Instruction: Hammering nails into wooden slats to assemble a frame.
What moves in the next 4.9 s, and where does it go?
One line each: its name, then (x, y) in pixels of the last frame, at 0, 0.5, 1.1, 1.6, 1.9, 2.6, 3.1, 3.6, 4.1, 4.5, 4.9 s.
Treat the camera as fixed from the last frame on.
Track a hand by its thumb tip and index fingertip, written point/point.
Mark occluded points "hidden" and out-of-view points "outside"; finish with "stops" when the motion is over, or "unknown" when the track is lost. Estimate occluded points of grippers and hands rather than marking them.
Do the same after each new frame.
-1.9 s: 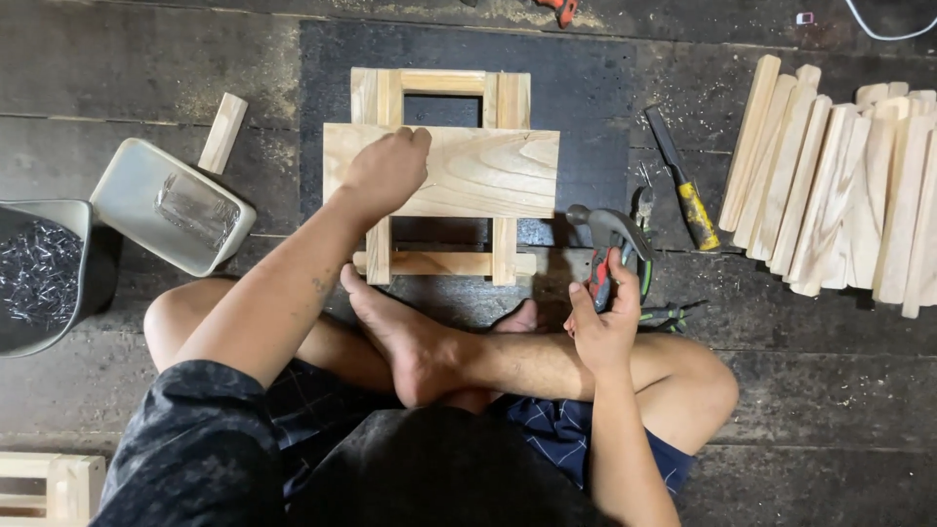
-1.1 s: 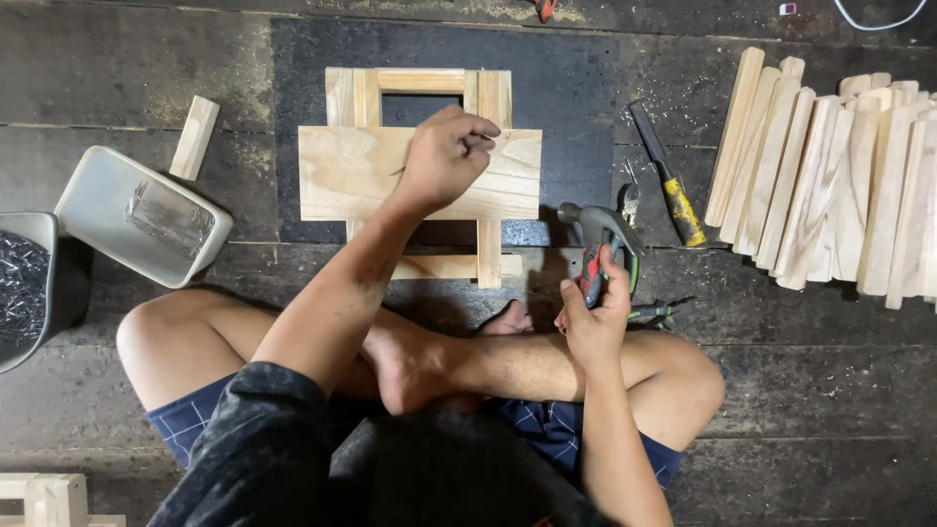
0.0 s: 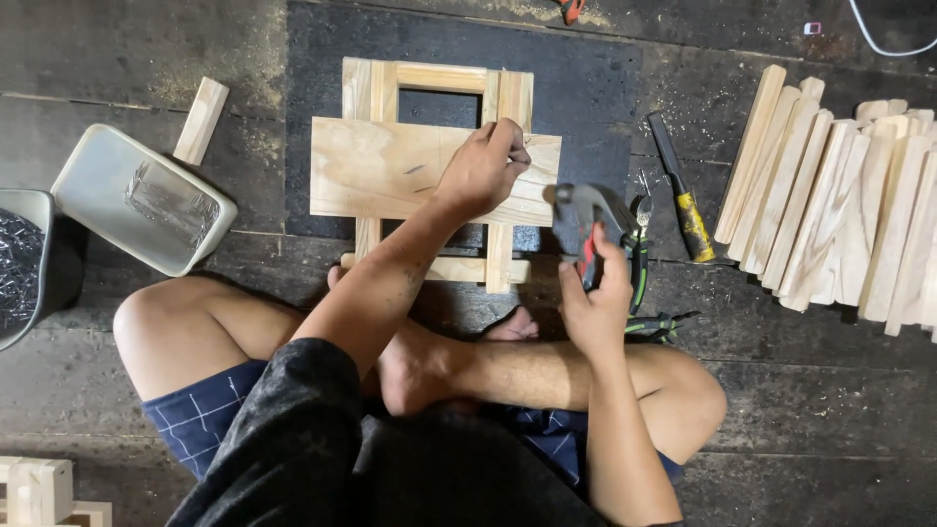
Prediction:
claw hammer with red and grey handle: (589, 237) (564, 196) (600, 245) (594, 255) (602, 257) (598, 249) (593, 248) (559, 219) (558, 221) (615, 267) (595, 274)
small steel nail: (422, 189) (422, 189) hidden hidden hidden (518, 179) (514, 182) (515, 185) (515, 185) (520, 178) (520, 178)
left hand: (526, 168)/(517, 148) (521, 167)/(516, 148) (485, 169)/(488, 159) (420, 178)/(415, 182) (471, 187)/(478, 190) (517, 183)/(513, 173) (520, 187)/(516, 176) (521, 186)/(516, 170) (521, 186)/(515, 172) (467, 175)/(469, 156) (423, 168)/(417, 171)
right hand: (569, 264)/(595, 232) (554, 228)/(558, 203) (572, 271)/(594, 244) (570, 277)/(599, 245) (576, 278)/(608, 244) (573, 272)/(606, 238) (570, 272)/(601, 237) (549, 249)/(559, 219) (554, 254)/(562, 225) (587, 298)/(611, 266) (571, 299)/(596, 266)

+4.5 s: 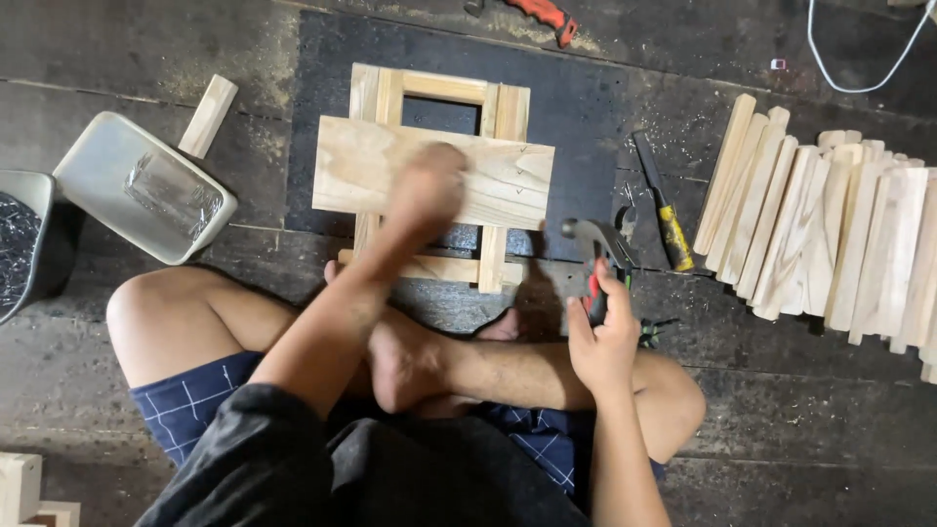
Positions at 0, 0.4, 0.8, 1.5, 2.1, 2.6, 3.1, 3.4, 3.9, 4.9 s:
claw hammer with red and grey handle: (599, 271) (580, 278) (573, 282) (571, 289) (518, 282) (509, 280) (426, 186) (408, 175) (409, 173) (539, 264)
small steel nail: (422, 175) (426, 174) hidden hidden (354, 153) (359, 157) (368, 162) (367, 163) (363, 168) hidden
left hand: (462, 185)/(465, 167) (420, 176)/(414, 178) (423, 164)/(419, 160) (405, 153)/(407, 138) (367, 154)/(367, 148) (375, 157)/(377, 152) (385, 161)/(386, 158) (387, 163)/(385, 164) (384, 164)/(383, 167) (443, 196)/(439, 187)
right hand: (573, 300)/(595, 270) (558, 301)/(581, 270) (552, 310)/(574, 278) (552, 319)/(571, 285) (507, 319)/(523, 280) (497, 318)/(511, 277) (425, 222)/(427, 183) (411, 209)/(402, 171) (411, 210)/(405, 178) (526, 295)/(542, 265)

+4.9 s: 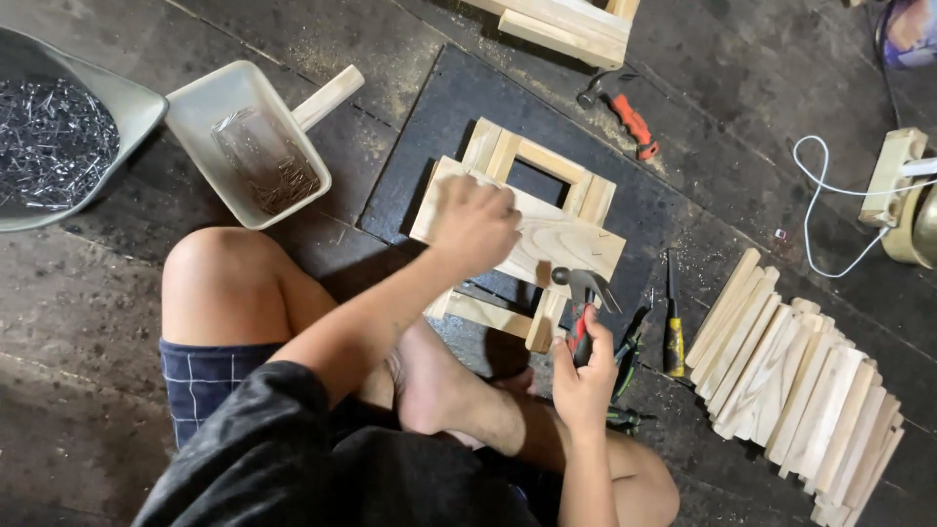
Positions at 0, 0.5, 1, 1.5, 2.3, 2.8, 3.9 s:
claw hammer with red and grey handle: (581, 315) (577, 324) (557, 315) (550, 310) (500, 222) (497, 228) (551, 307)
left hand: (509, 226)/(507, 217) (475, 224)/(495, 203) (474, 191)/(470, 190) (474, 196)/(471, 193) (468, 199)/(469, 196) (467, 199)/(463, 196) (284, 161)/(279, 160)
right hand: (561, 338)/(583, 316) (554, 354)/(578, 327) (533, 341)/(556, 314) (530, 335)/(551, 311) (494, 254)/(501, 224) (488, 260)/(496, 231) (532, 340)/(553, 310)

